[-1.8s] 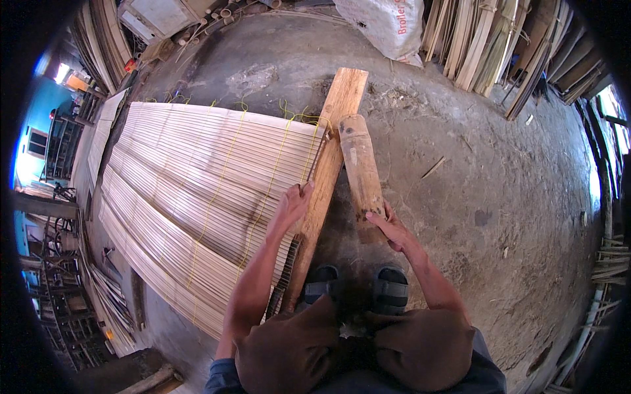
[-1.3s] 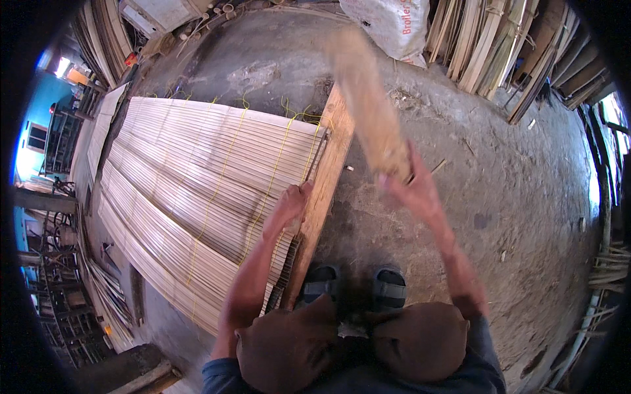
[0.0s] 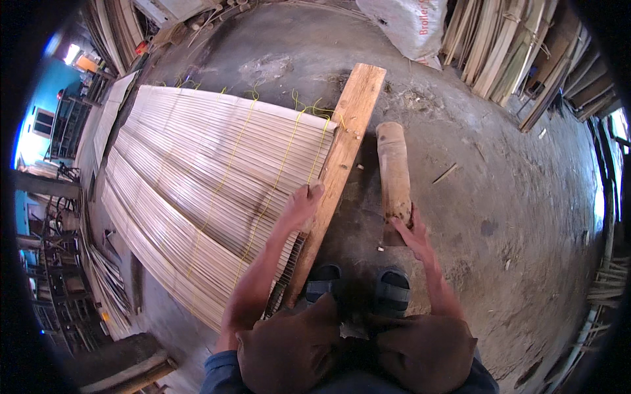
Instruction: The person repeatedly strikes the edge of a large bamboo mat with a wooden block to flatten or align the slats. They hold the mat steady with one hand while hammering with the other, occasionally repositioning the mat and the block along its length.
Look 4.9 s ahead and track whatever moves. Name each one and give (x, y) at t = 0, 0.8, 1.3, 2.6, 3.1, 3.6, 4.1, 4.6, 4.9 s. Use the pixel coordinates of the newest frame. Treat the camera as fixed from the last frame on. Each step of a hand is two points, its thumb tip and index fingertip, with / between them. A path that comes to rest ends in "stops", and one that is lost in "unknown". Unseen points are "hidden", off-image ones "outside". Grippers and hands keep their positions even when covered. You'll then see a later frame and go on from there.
short thick bamboo block: (394, 179) (393, 179) (393, 179) (399, 171) (399, 170) (404, 165) (407, 116) (385, 179) (383, 181)
wooden-handled knife: (317, 180) (227, 187) (244, 203) (315, 179) (311, 182) (317, 181) (317, 182) (313, 176) (315, 187)
left hand: (322, 185)/(313, 200) (224, 192)/(239, 201) (243, 208)/(254, 217) (316, 188)/(304, 194) (312, 192)/(301, 194) (318, 194)/(306, 198) (318, 198)/(306, 197) (315, 182)/(305, 193) (320, 198)/(306, 198)
right hand: (394, 219)/(408, 200) (302, 112)/(316, 111) (307, 112)/(327, 112) (402, 227)/(429, 197) (402, 225)/(427, 196) (402, 218)/(426, 189) (383, 181)/(414, 141) (384, 226)/(397, 206) (384, 224)/(398, 205)

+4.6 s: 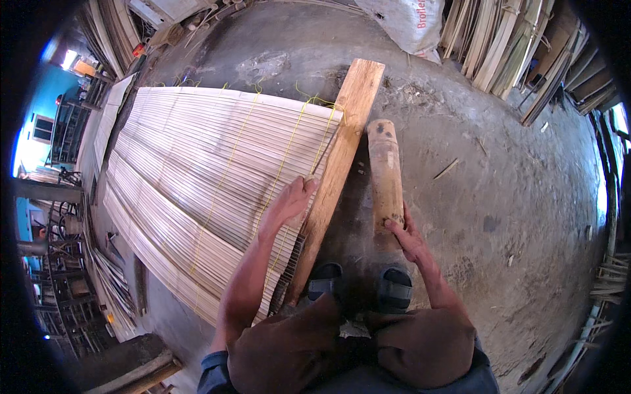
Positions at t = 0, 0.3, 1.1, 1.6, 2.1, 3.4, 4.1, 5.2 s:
short thick bamboo block: (385, 175) (384, 178) (373, 159) (504, 102) (373, 175) (370, 163) (373, 171) (368, 174)
wooden-handled knife: (314, 174) (316, 185) (313, 201) (317, 193) (305, 181) (303, 207) (304, 205) (298, 223)
left hand: (316, 180)/(306, 191) (322, 196)/(308, 196) (314, 209)/(302, 207) (318, 204)/(308, 203) (304, 206)/(301, 195) (301, 229)/(297, 218) (304, 217)/(297, 215) (300, 232)/(293, 240)
right hand: (386, 223)/(399, 202) (386, 221)/(399, 201) (378, 209)/(396, 171) (401, 178)/(448, 134) (380, 220)/(394, 187) (376, 212)/(394, 179) (377, 217)/(395, 191) (375, 224)/(394, 193)

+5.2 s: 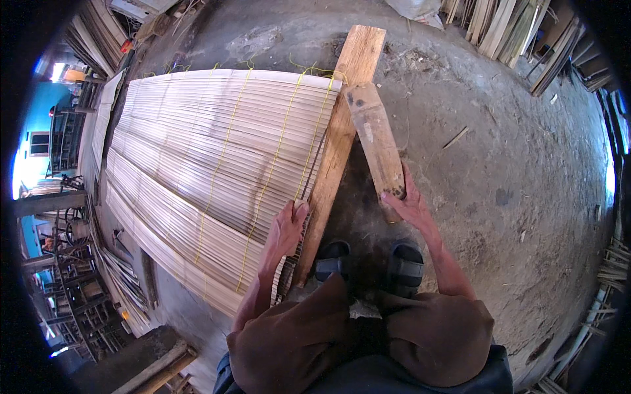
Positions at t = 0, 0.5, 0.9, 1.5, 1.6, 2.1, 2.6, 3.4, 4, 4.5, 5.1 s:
short thick bamboo block: (377, 141) (425, 72) (363, 132) (368, 80) (451, 65) (367, 145) (372, 132) (390, 132) (367, 151) (361, 155) (360, 159)
wooden-handled knife: (304, 195) (303, 199) (306, 194) (294, 207) (298, 208) (305, 202) (307, 209) (305, 209) (299, 211) (296, 208) (296, 223)
left hand: (306, 205)/(299, 214) (305, 210)/(297, 213) (312, 218)/(297, 208) (292, 219)/(288, 225) (297, 216)/(293, 219) (308, 217)/(295, 217) (306, 220)/(298, 225) (305, 225)/(299, 223) (302, 231)/(294, 231) (299, 228)/(287, 221) (295, 230)/(291, 237)
right hand: (385, 194)/(404, 161) (393, 150)/(443, 89) (375, 198)/(393, 153) (378, 175)/(412, 118) (406, 152)/(455, 90) (380, 201)/(397, 157) (380, 195)/(402, 152) (395, 194)/(420, 146) (383, 207)/(394, 172) (370, 212)/(381, 181) (366, 214)/(380, 180)

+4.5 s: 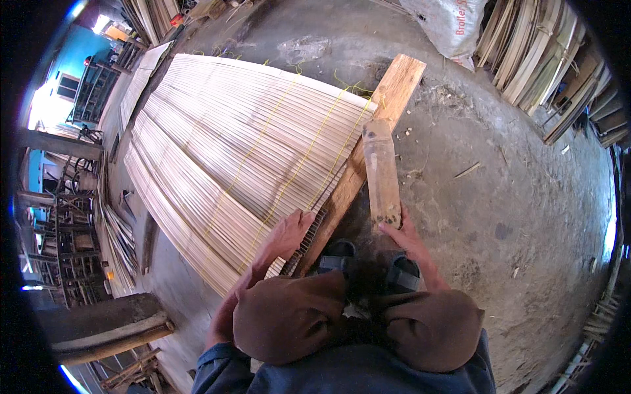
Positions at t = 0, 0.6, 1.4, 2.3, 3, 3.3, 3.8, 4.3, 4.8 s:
short thick bamboo block: (382, 173) (380, 177) (416, 111) (384, 175) (386, 183) stops
wooden-handled knife: (314, 208) (311, 222) (307, 225) (310, 227) (307, 229) (307, 228) (306, 227) (308, 226) (304, 230)
left hand: (314, 226)/(304, 219) (310, 227)/(303, 234) (306, 230)/(301, 236) (309, 237)/(301, 236) (303, 246)/(299, 242) (302, 233)/(296, 242) (301, 234)/(294, 243) (303, 233)/(296, 242) (299, 237)/(295, 243)
right hand: (381, 225)/(395, 200) (377, 226)/(394, 199) (402, 182)/(436, 139) (385, 228)/(406, 194) (387, 233)/(408, 202) (388, 233)/(411, 202) (381, 232)/(404, 201) (382, 232)/(406, 203) (377, 230)/(400, 200)

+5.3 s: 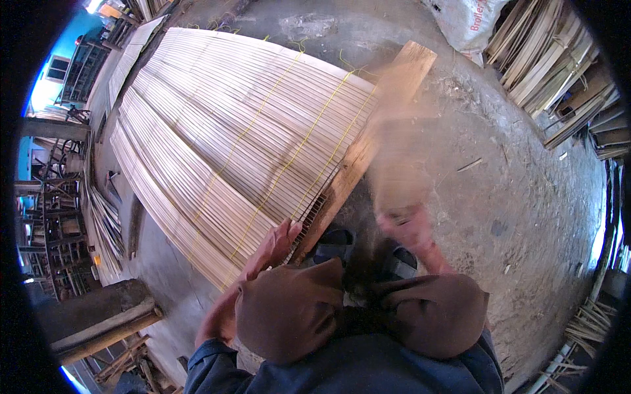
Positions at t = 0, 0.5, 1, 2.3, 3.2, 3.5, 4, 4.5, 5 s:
short thick bamboo block: (400, 148) (383, 178) (392, 134) (370, 181) (359, 179) (413, 174) (464, 186) (446, 180) (446, 180)
wooden-handled knife: (301, 218) (295, 217) (285, 227) (291, 232) (286, 233) (285, 233) (392, 188) stops
large bamboo slat mat: (233, 139) (233, 139) (233, 139) (233, 139) (233, 139) (233, 139) (233, 139) (233, 139) (217, 144)
left hand: (298, 229)/(292, 229) (293, 223)/(283, 230) (284, 234)/(277, 237) (289, 248)/(282, 244) (281, 247)/(277, 242) (287, 239)/(279, 243) (365, 189)/(358, 167) (331, 190)/(320, 167) (330, 181)/(332, 157)
right hand: (386, 220)/(413, 181) (385, 228)/(402, 192) (387, 208)/(420, 163) (372, 228)/(392, 193) (376, 234)/(392, 192) (413, 227)/(437, 195) (455, 233)/(477, 214) (358, 183)/(353, 183) (340, 163)/(332, 163)

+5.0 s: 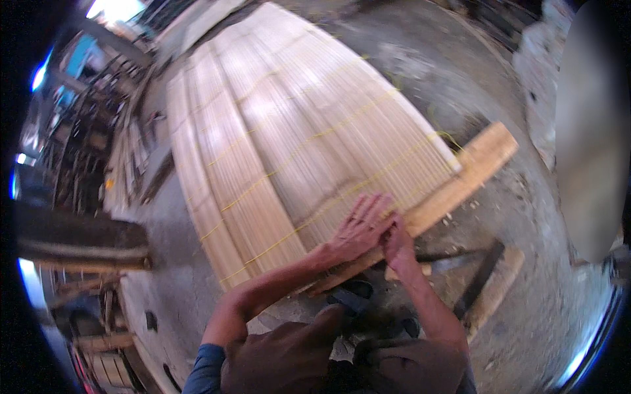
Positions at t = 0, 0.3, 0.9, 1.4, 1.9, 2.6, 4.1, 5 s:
large bamboo slat mat: (291, 153) (305, 153) (321, 164) (311, 151) (341, 151) (326, 152) (329, 151) (320, 139)
left hand: (380, 235)/(394, 215) (374, 260)/(369, 228) (359, 288)/(367, 254) (360, 279)/(368, 238) (362, 253)/(374, 222) (352, 243)/(379, 212) (340, 237)/(336, 207) (403, 282)/(413, 256)
right hand: (394, 218)/(386, 214) (412, 180)/(401, 180) (490, 167)/(482, 166) (519, 171)/(523, 151) (498, 132)/(507, 120) (386, 247)/(388, 239) (452, 141)/(457, 126) (456, 319)/(485, 314)

